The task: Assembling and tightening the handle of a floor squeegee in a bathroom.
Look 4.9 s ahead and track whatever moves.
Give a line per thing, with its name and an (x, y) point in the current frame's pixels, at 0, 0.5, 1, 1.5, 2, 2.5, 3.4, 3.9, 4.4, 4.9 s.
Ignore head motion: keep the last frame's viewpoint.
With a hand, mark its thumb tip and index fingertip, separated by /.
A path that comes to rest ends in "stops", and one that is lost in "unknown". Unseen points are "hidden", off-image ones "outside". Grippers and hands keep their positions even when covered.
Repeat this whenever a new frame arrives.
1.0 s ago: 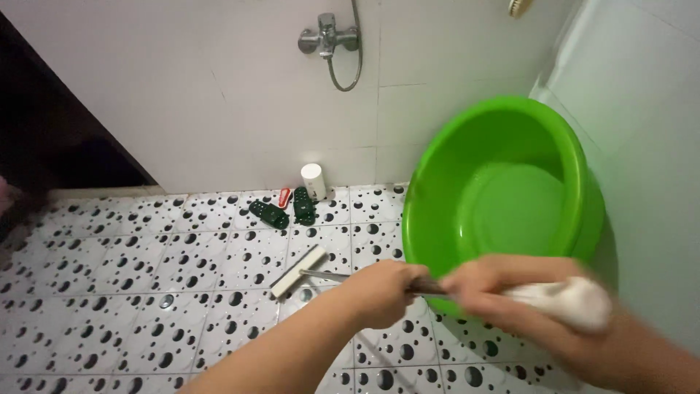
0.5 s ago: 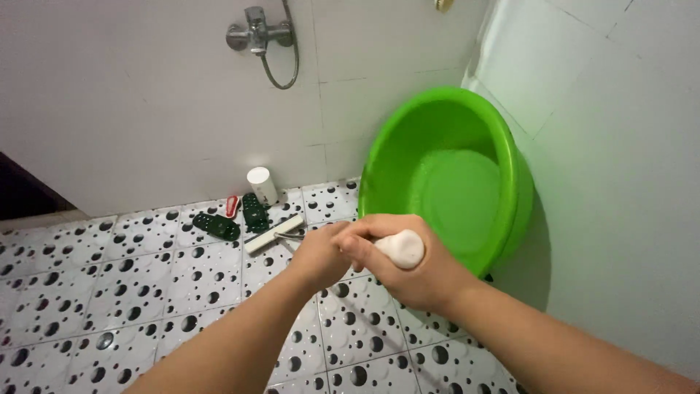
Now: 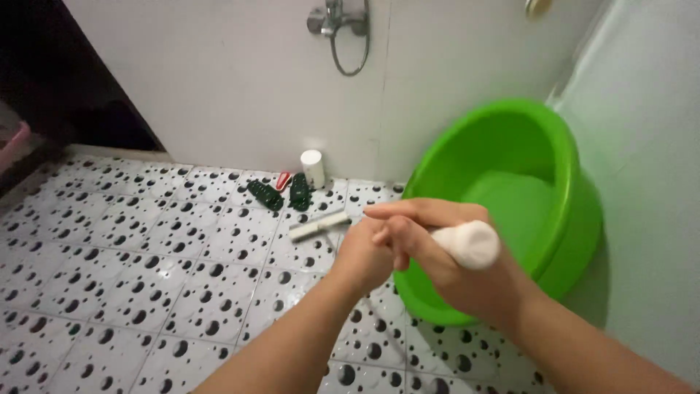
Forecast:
floor squeegee with metal pole and white grip: (410, 240) (420, 298) (380, 357) (365, 374) outside (394, 382) outside outside (402, 386) outside
left hand: (396, 247)/(404, 250) (407, 288)/(408, 282) (386, 314)/(396, 297) (386, 333)/(384, 291) (418, 352)/(404, 348) (400, 338)/(398, 295) (405, 372)/(392, 349) (357, 362)/(366, 339) (383, 352)/(404, 323) outside
right hand: (388, 227)/(367, 212) (396, 324)/(379, 280) outside outside unknown

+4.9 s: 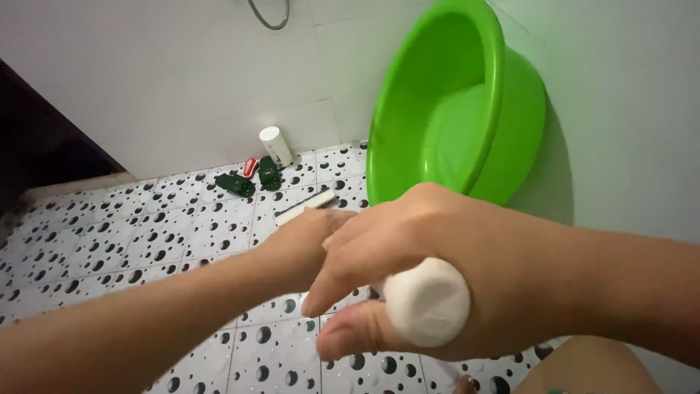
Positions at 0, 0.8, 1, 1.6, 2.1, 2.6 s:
floor squeegee with metal pole and white grip: (377, 279) (369, 248) (350, 208) (353, 239) (403, 220) (363, 218)
left hand: (357, 262)/(364, 248) (360, 236)/(367, 218) (356, 214)/(364, 196) (352, 223)/(364, 223) (358, 226)/(366, 219) (356, 232)/(360, 217)
right hand: (330, 344)/(320, 314) (311, 291)/(310, 285) (308, 228)/(312, 227) (321, 270)/(319, 268) (338, 245)/(352, 246) (336, 241)/(346, 248)

